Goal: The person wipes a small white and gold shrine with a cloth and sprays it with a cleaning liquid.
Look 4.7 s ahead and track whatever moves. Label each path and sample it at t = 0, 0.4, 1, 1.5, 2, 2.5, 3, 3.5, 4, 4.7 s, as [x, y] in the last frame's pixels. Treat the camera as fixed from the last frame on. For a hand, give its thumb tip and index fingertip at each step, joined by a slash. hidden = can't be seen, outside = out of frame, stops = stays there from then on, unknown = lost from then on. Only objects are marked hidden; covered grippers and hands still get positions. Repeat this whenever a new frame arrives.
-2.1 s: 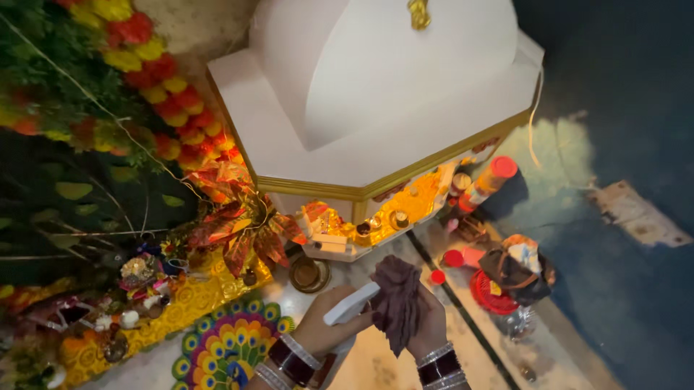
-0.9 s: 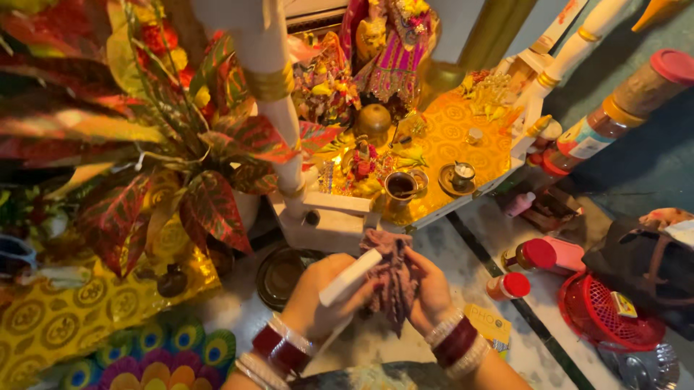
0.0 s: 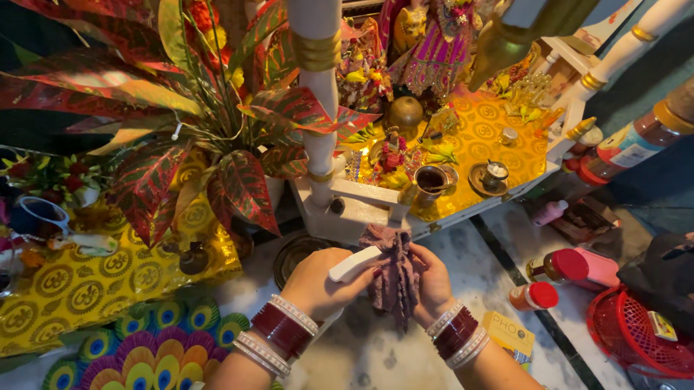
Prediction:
white spray bottle: [350, 271] [347, 269] [292, 233] stops
mauve cloth: [393, 275] [395, 277] [365, 196] [378, 201] [375, 201] [391, 197] [362, 216] [380, 215] [364, 213] [386, 219]
left hand: [375, 275]/[371, 272] [371, 276]/[366, 274] [318, 221]/[311, 224] stops
right hand: [412, 245]/[388, 244] [413, 245]/[387, 246] [378, 216]/[381, 180] [377, 215]/[375, 197] [371, 212]/[371, 184] [362, 214]/[368, 182] [353, 241]/[351, 207] [360, 230]/[364, 207] [346, 221]/[344, 197] [381, 242]/[384, 219]

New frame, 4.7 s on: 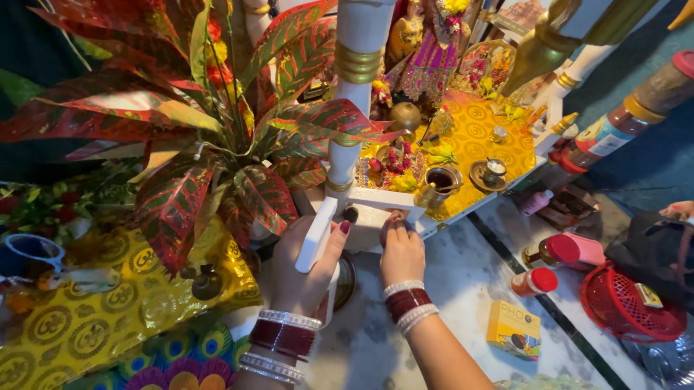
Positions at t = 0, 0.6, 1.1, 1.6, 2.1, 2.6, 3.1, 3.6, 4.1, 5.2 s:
white spray bottle: [317, 245] [308, 241] [288, 244] [271, 247] [284, 247] [317, 249] [340, 247] [338, 247] [337, 249] [380, 261]
mauve cloth: [394, 221] [393, 225] [333, 216] [339, 226] [345, 220] [400, 230] [418, 227] [416, 232] [422, 228] [418, 227]
left hand: [346, 227]/[336, 231] [337, 225]/[327, 229] [320, 225]/[314, 224] [303, 227]/[295, 224] [317, 231]/[309, 233] [348, 238]/[336, 240] [369, 239]/[359, 242] [369, 238]/[358, 241] [367, 238]/[358, 241] [406, 261]/[395, 257]
right hand: [391, 245]/[392, 221] [389, 248]/[389, 224] [308, 234]/[306, 213] [331, 253]/[327, 228] [342, 241]/[336, 222] [399, 251]/[396, 227] [417, 249]/[417, 221] [411, 243]/[415, 223] [416, 245]/[416, 226] [412, 247]/[410, 226]

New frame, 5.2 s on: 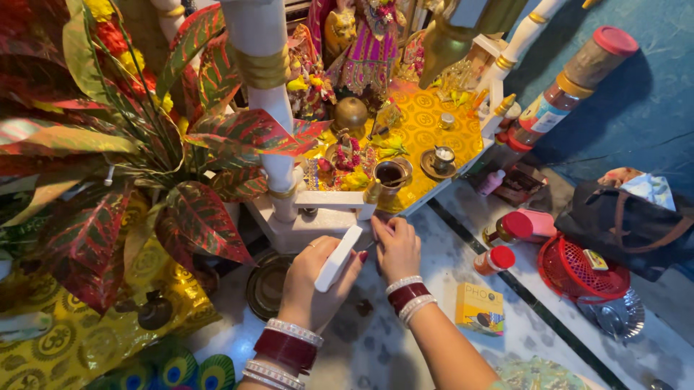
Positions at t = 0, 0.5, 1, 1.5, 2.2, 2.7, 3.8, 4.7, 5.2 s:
white spray bottle: [336, 263] [329, 266] [324, 266] [319, 267] [318, 267] [318, 272] [427, 256] [445, 268] [438, 266]
mauve cloth: [382, 220] [396, 224] [360, 219] [371, 233] [392, 228] [362, 267] [429, 265] [434, 251] [443, 251]
left hand: [361, 259]/[351, 257] [352, 260]/[343, 257] [349, 255]/[340, 253] [346, 259]/[336, 259] [345, 256]/[334, 257] [341, 264]/[330, 266] [442, 249]/[432, 244] [459, 267]/[454, 267] [451, 263]/[445, 265]
right hand: [379, 241]/[373, 220] [394, 235]/[395, 222] [350, 235]/[358, 225] [373, 243]/[371, 229] [391, 241]/[386, 221] [363, 276]/[368, 258] [446, 259]/[437, 250] [452, 249]/[436, 240] [456, 246]/[446, 240]

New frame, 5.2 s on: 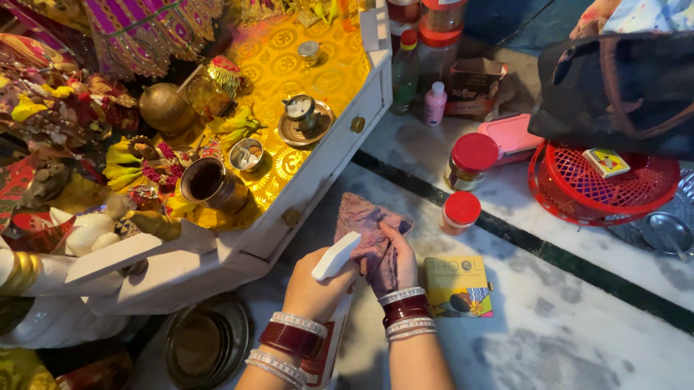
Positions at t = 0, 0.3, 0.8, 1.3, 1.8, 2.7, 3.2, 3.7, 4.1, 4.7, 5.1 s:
white spray bottle: [335, 277] [327, 280] [313, 333] [272, 339] [290, 332] [312, 279] [306, 289] [277, 372] [254, 380] [273, 367] [273, 367]
mauve cloth: [370, 238] [367, 239] [336, 238] [299, 213] [336, 238] [360, 244] [354, 246] [361, 239] [356, 229] [365, 198] [328, 214]
white drawer with gold knobs: [322, 170] [322, 170] [322, 170] [326, 164] [331, 173] [337, 174] stops
left hand: [353, 267]/[350, 270] [347, 269]/[343, 267] [318, 308]/[313, 298] [270, 314]/[266, 306] [292, 309]/[289, 295] [330, 275]/[328, 282] [325, 284]/[327, 284] [273, 346]/[270, 332] [246, 380]/[235, 356] [301, 255]/[310, 204] [302, 256]/[284, 190]
right hand: [386, 225]/[370, 221] [382, 227]/[368, 221] [333, 218]/[330, 221] [279, 215]/[294, 204] [324, 227]/[329, 224] [385, 219]/[362, 212] [380, 218]/[356, 211] [388, 213]/[373, 207] [390, 212]/[378, 207] [372, 200]/[374, 194] [330, 227]/[337, 211]

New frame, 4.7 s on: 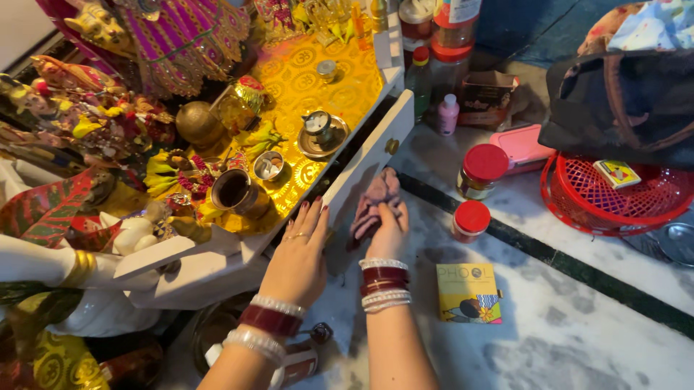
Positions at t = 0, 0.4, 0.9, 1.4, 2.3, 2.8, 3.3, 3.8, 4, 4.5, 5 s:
mauve cloth: [375, 204] [341, 219] [350, 210] [354, 214] [376, 165] [377, 152] [373, 123] [349, 159] [380, 112] [336, 175] [366, 137]
left hand: [315, 254]/[322, 208] [316, 255]/[299, 197] [316, 257]/[305, 195] [316, 256]/[306, 196] [319, 257]/[311, 199] [320, 255]/[312, 197] [320, 258]/[307, 201] [319, 259]/[302, 204] stops
right hand: [381, 205]/[383, 199] [343, 231]/[350, 216] [353, 222]/[358, 209] [358, 221]/[365, 206] [373, 180]/[378, 169] [369, 175]/[372, 160] [377, 144]/[371, 131] [353, 177]/[346, 168] [387, 128]/[376, 120] [364, 190]/[340, 175] [388, 147]/[371, 138]

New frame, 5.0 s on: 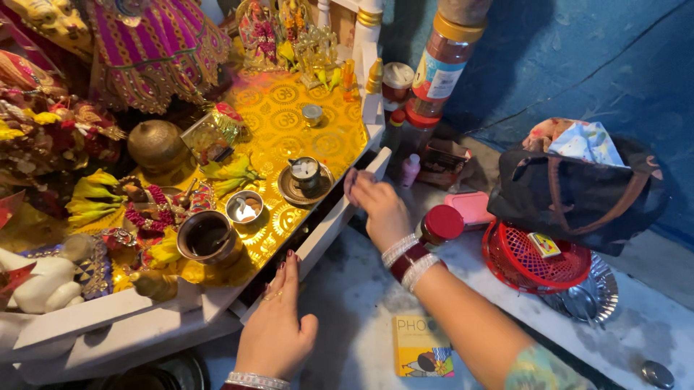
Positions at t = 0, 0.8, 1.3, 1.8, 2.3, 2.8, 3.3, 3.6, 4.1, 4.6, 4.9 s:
mauve cloth: [355, 184] [378, 152] [285, 261] [250, 301] [253, 303] [260, 294] [281, 313] [266, 328] [284, 320] [277, 321] [279, 286]
left hand: [305, 316]/[286, 250] [308, 318]/[285, 255] [274, 317]/[239, 266] [217, 363]/[166, 305] [220, 368]/[169, 310] [233, 348]/[204, 312] [249, 328]/[247, 315] [262, 327]/[263, 331] [263, 321]/[265, 315] [267, 319]/[237, 275] [259, 313]/[229, 274]
right hand: [376, 196]/[360, 185] [385, 165]/[373, 158] [308, 286]/[285, 263] [280, 319]/[255, 310] [282, 316]/[258, 303] [273, 315]/[256, 304] [276, 334]/[291, 310] [245, 344]/[254, 320] [279, 341]/[278, 313] [262, 347]/[269, 316] [271, 309]/[279, 292]

